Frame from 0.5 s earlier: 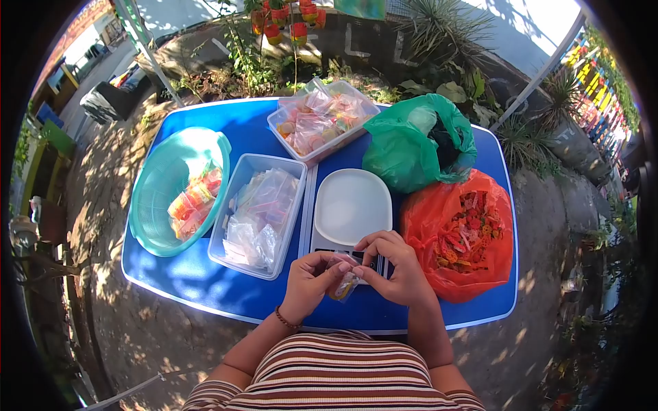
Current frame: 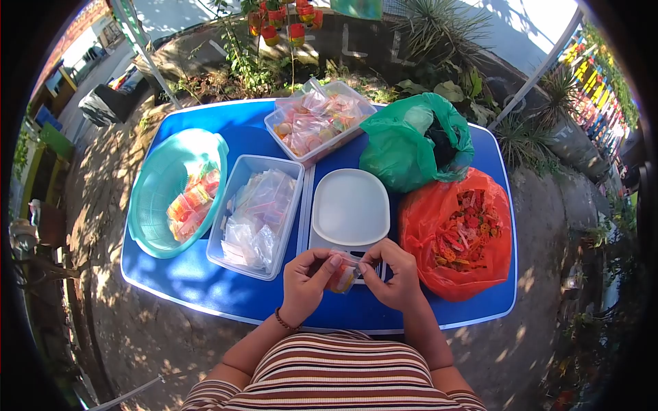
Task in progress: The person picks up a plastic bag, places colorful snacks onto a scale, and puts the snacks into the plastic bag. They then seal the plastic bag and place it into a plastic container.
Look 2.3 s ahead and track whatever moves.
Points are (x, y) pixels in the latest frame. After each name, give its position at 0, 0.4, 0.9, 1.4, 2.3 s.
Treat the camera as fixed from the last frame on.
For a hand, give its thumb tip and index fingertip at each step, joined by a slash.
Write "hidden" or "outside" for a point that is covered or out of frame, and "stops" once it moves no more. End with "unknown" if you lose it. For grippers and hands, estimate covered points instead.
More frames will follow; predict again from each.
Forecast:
small clear plastic bag of colorful snacks: (343, 274) (346, 272) (348, 271) (354, 274) (186, 254)
left hand: (336, 261)/(340, 256) (341, 265)/(343, 259) (346, 270)/(345, 267) (347, 274)/(345, 268) (191, 266)/(180, 255)
right hand: (363, 266)/(367, 262) (362, 268)/(367, 267) (355, 275)/(359, 269) (362, 266)/(364, 258) (199, 260)/(187, 253)

